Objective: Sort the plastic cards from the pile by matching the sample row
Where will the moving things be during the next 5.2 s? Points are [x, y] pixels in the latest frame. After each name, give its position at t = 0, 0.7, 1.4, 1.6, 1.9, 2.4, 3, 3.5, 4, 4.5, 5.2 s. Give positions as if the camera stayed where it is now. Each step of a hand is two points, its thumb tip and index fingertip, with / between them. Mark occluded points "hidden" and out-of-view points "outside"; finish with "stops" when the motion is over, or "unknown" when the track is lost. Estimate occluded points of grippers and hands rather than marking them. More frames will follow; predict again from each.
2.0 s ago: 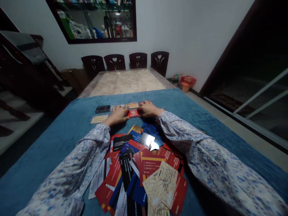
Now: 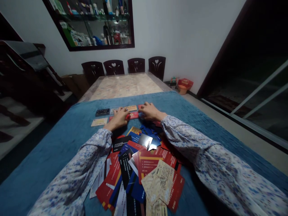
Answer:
black card with white text: [145, 141] [145, 141] [145, 141] [145, 141] [145, 140] [144, 139] [144, 139] [144, 139] [143, 137] [144, 135] [146, 133]
left hand: [128, 118]/[130, 117] [142, 134]/[143, 130] [142, 139]/[141, 135] [142, 139]/[141, 134] [142, 138]/[141, 134] [143, 132]/[142, 129] [145, 128]/[146, 126] [146, 129]/[147, 128] [142, 127]/[143, 127] [145, 141]/[141, 137] [142, 136]/[142, 138]
right hand: [142, 117]/[138, 113] [149, 127]/[149, 127] [149, 142]/[149, 137] [150, 143]/[149, 137] [150, 143]/[148, 136] [151, 138]/[145, 132] [150, 135]/[143, 133] [152, 137]/[143, 136] [152, 135]/[144, 136] [153, 135]/[145, 132] [151, 130]/[146, 131]

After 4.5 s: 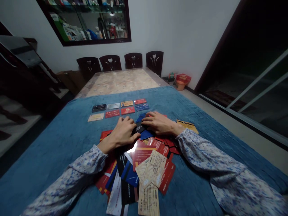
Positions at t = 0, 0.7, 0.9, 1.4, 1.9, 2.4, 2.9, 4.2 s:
black card with white text: [140, 128] [141, 126] [141, 124] [142, 120] [142, 117] [142, 119] [140, 121] [138, 120]
left hand: [140, 134]/[136, 130] [137, 130]/[137, 132] [136, 127]/[136, 130] [135, 123]/[137, 126] [135, 123]/[136, 127] [135, 120]/[137, 117] [135, 123]/[138, 122] [131, 125]/[134, 119]
right hand: [148, 129]/[140, 126] [146, 124]/[141, 124] [146, 122]/[141, 122] [146, 121]/[144, 122] [147, 114]/[145, 114] [144, 117]/[142, 116] [141, 121]/[140, 122] [146, 122]/[141, 116]

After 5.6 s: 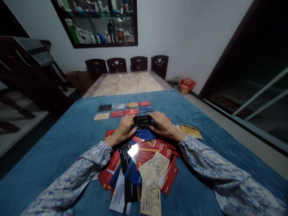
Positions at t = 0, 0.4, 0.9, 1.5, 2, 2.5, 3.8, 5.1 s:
black card with white text: [143, 121] [142, 122] [139, 122] [121, 119] [111, 115] [104, 110] stops
left hand: [136, 127]/[138, 117] [136, 128]/[138, 118] [133, 128]/[135, 119] [118, 124]/[119, 116] [108, 121]/[109, 115] [100, 117]/[102, 111] [100, 112]/[104, 109] [98, 112]/[101, 107]
right hand: [150, 125]/[145, 115] [150, 127]/[147, 118] [146, 127]/[144, 118] [129, 123]/[128, 116] [119, 120]/[119, 113] [110, 116]/[111, 110] [110, 112]/[112, 108] [114, 108]/[112, 104]

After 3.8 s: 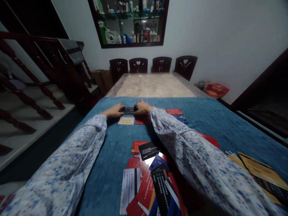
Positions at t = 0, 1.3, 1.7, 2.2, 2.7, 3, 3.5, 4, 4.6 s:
black card with white text: [149, 150] [149, 150] [149, 150] [149, 150] [149, 150] [149, 149] [147, 150] [148, 148] [148, 143]
left hand: [123, 113]/[126, 110] [122, 113]/[124, 108] [122, 115]/[124, 110] [128, 126]/[131, 119] [139, 143]/[143, 137] [144, 154]/[147, 145] [144, 156]/[147, 149] [142, 150]/[144, 149] [137, 142]/[140, 144]
right hand: [134, 114]/[135, 110] [138, 111]/[136, 106] [146, 112]/[144, 113] [154, 121]/[153, 124] [158, 139]/[153, 136] [159, 147]/[150, 141] [159, 149]/[150, 145] [156, 147]/[149, 142] [154, 139]/[151, 140]

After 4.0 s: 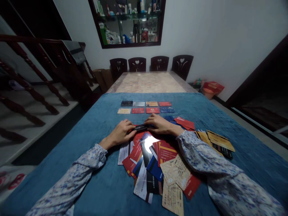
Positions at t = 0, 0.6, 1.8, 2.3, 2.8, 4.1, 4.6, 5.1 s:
black card with white text: [140, 128] [140, 125] [140, 120] [142, 119] [141, 121] stops
left hand: [136, 131]/[137, 131] [132, 125]/[134, 127] [133, 123]/[136, 122] [134, 124]/[137, 124] [131, 122]/[134, 117] [132, 127]/[135, 117] stops
right hand: [147, 130]/[142, 127] [146, 124]/[144, 125] [145, 124]/[142, 124] [146, 121]/[143, 120] [146, 118]/[143, 118] [147, 124]/[142, 115] stops

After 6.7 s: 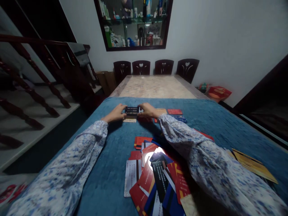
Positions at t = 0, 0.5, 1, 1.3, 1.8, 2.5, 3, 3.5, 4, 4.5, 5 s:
left hand: [125, 115]/[128, 108] [126, 113]/[129, 108] [126, 112]/[129, 108] [126, 112]/[129, 109] [126, 112]/[129, 109] [127, 112]/[129, 110] [127, 110]/[129, 106] [133, 113]/[136, 112] [143, 124]/[147, 120] [149, 132]/[154, 127] [154, 139]/[160, 135]
right hand: [138, 115]/[138, 110] [138, 113]/[137, 109] [138, 113]/[138, 109] [138, 113]/[138, 110] [138, 113]/[138, 110] [137, 112]/[137, 110] [142, 110]/[139, 107] [151, 112]/[148, 113] [158, 121]/[155, 122] [166, 130]/[164, 131] [166, 142]/[163, 135]

